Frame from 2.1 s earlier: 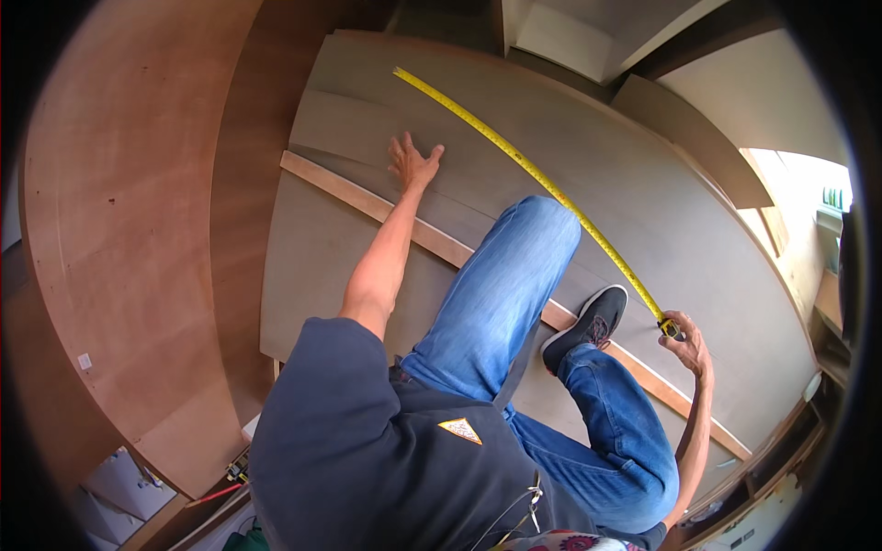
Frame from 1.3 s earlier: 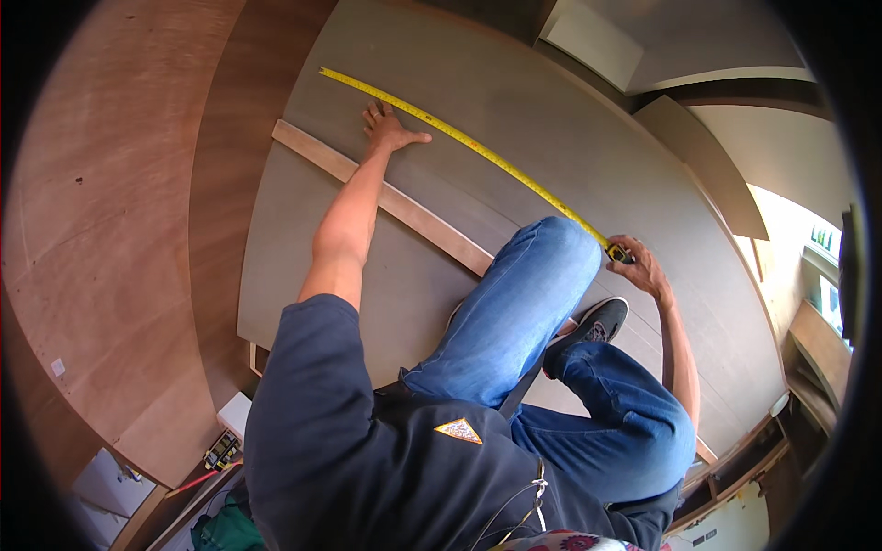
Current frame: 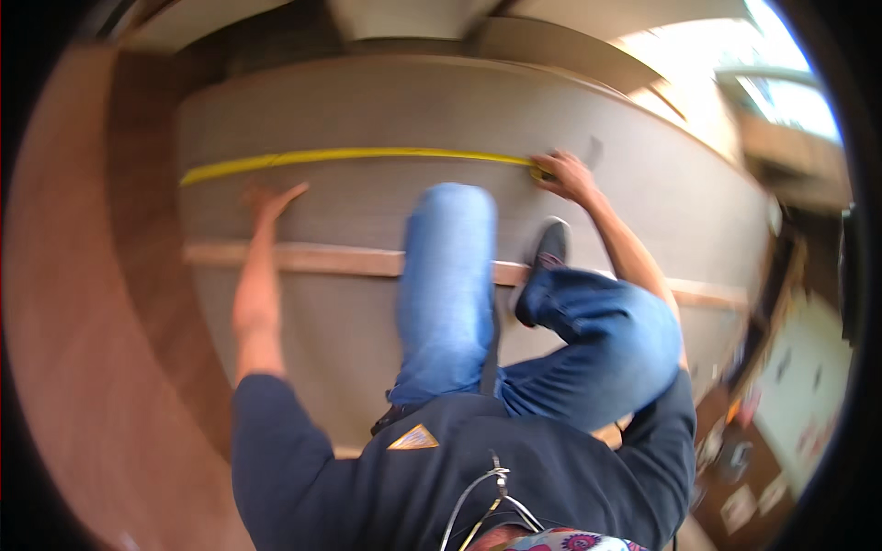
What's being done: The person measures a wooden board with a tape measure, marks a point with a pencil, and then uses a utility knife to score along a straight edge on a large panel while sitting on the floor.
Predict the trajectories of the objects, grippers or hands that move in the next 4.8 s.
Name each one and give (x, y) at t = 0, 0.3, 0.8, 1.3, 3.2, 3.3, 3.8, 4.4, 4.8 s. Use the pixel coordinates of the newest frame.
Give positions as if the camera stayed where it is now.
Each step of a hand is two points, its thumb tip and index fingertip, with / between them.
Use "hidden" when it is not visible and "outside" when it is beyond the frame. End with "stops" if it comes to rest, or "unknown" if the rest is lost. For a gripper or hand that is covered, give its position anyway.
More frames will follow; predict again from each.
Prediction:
yellow and black tape measure: (542, 171) (581, 156) (581, 160) (590, 198) (585, 277) (555, 277) (518, 343) (520, 325) (533, 348)
left hand: (303, 191)/(256, 175) (309, 174)/(263, 164) (314, 173)/(267, 164) (318, 185)/(272, 178) (583, 291)/(595, 250) (557, 294)/(565, 258) (493, 313)/(518, 293) (504, 286)/(524, 285) (516, 278)/(515, 281)
right hand: (540, 181)/(534, 158) (576, 171)/(570, 143) (579, 182)/(570, 153) (584, 222)/(575, 199) (608, 275)/(601, 262) (579, 270)/(569, 265) (726, 367)/(714, 358) (714, 334)/(702, 328) (755, 382)/(754, 374)

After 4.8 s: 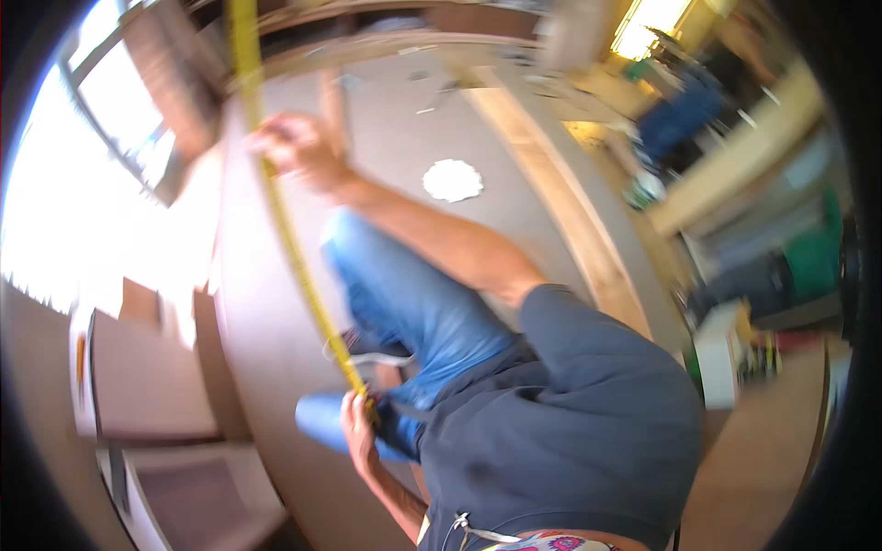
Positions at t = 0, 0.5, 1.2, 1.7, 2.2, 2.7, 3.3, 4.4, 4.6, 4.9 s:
yellow and black tape measure: (368, 408) (344, 372) (342, 376) (345, 378) (344, 378) (344, 379) (348, 379) (318, 451) (333, 438) (342, 473)
left hand: (358, 396)/(366, 391) (331, 352)/(340, 355) (329, 361)/(338, 360) (333, 363)/(340, 361) (332, 362)/(340, 361) (332, 362)/(339, 361) (348, 376)/(359, 380) (332, 456)/(339, 458) (334, 436)/(340, 438) (354, 475)/(361, 475)
right hand: (254, 140)/(253, 145) (309, 139)/(320, 125) (291, 155)/(301, 138) (296, 161)/(302, 142) (294, 162)/(299, 145) (287, 169)/(291, 155) (309, 215)/(301, 227) (279, 177)/(276, 183) (284, 225)/(283, 229) (282, 208)/(281, 210)

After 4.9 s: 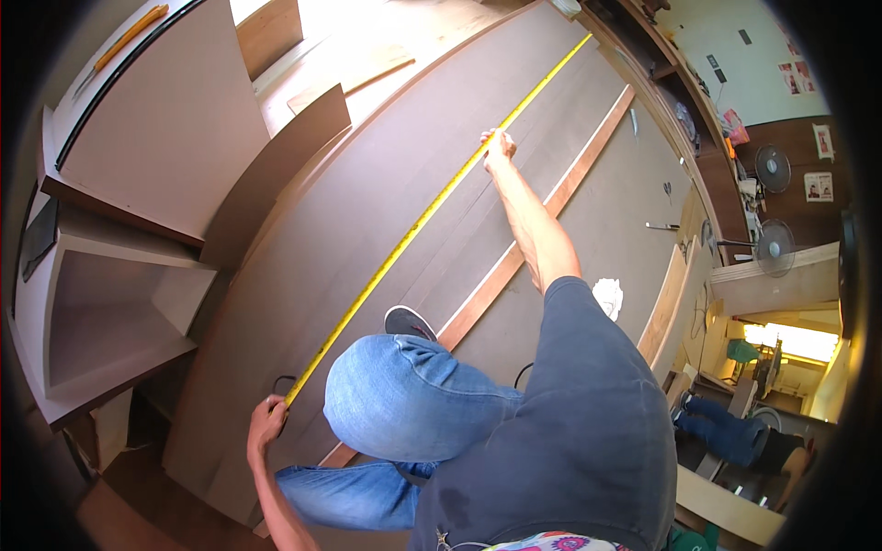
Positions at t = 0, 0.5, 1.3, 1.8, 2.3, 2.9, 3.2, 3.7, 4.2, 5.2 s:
yellow and black tape measure: (278, 406) (270, 428) (260, 408) (269, 406) (348, 263) (327, 331) (306, 368) (314, 348) (325, 346) (323, 335)
left hand: (282, 403)/(286, 404) (273, 436)/(277, 436) (267, 422)/(270, 427) (274, 400)/(276, 401) (342, 284)/(334, 274) (325, 334)/(310, 317) (316, 355)/(291, 340) (327, 346)/(302, 321) (340, 348)/(314, 312) (341, 339)/(310, 313)
right hand: (497, 128)/(493, 127) (497, 116)/(492, 116) (495, 109)/(490, 109) (494, 102)/(489, 102) (477, 76)/(469, 79) (342, 253)/(341, 255) (372, 339)/(370, 334) (480, 327)/(481, 316) (516, 416)/(518, 412) unknown

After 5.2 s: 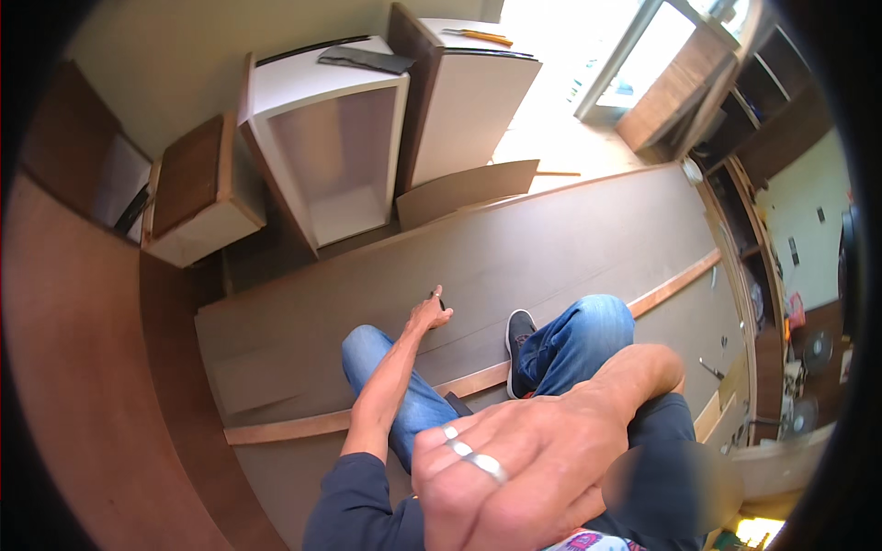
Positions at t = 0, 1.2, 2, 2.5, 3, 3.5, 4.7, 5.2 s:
bottle of amber liquid: hidden hidden hidden hidden hidden hidden (56, 125) (235, 387)
left hand: (451, 312)/(436, 285) (381, 312)/(356, 301) unknown

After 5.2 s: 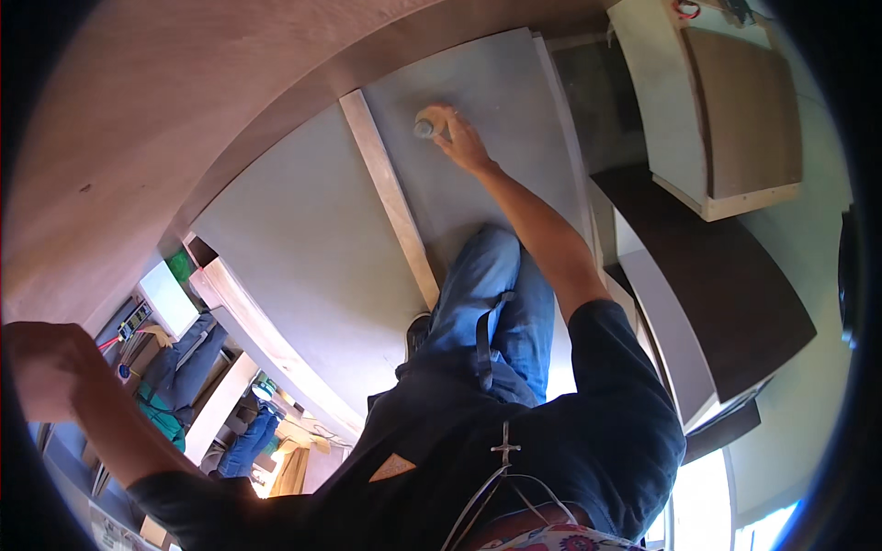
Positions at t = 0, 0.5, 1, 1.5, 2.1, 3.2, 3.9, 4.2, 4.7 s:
yellow and black tape measure: hidden hidden hidden hidden (523, 456) (529, 467) (555, 394) (548, 389) (537, 443)
bottle of amber liquid: (430, 123) (431, 133) (596, 185) stops
right hand: (429, 134)/(434, 105) (430, 132)/(440, 93) (530, 216)/(568, 200) (572, 413)/(603, 425) (507, 448)/(546, 476) (527, 457)/(531, 446) (556, 395)/(554, 389) (551, 389)/(553, 380) (530, 420)/(527, 416)

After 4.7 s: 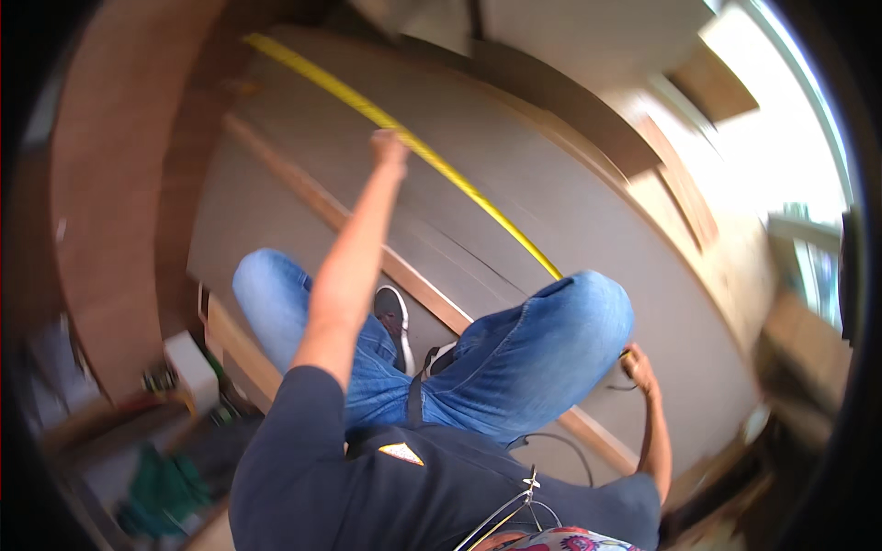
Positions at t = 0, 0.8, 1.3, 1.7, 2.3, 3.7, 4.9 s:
yellow and black tape measure: (630, 364) (612, 456) (620, 418) (605, 344) (589, 310) (587, 288) (674, 389)
left hand: (399, 130)/(400, 132) (416, 127)/(422, 127) (409, 130)/(405, 124) (399, 165)/(397, 160) (442, 190)/(424, 183) (553, 255)/(562, 242) (544, 251)/(556, 237)
right hand: (623, 353)/(620, 352) (614, 453)/(617, 451) (645, 417)/(645, 414) (610, 337)/(608, 335) (590, 303)/(587, 301) (590, 287)/(588, 283) (669, 380)/(669, 380)

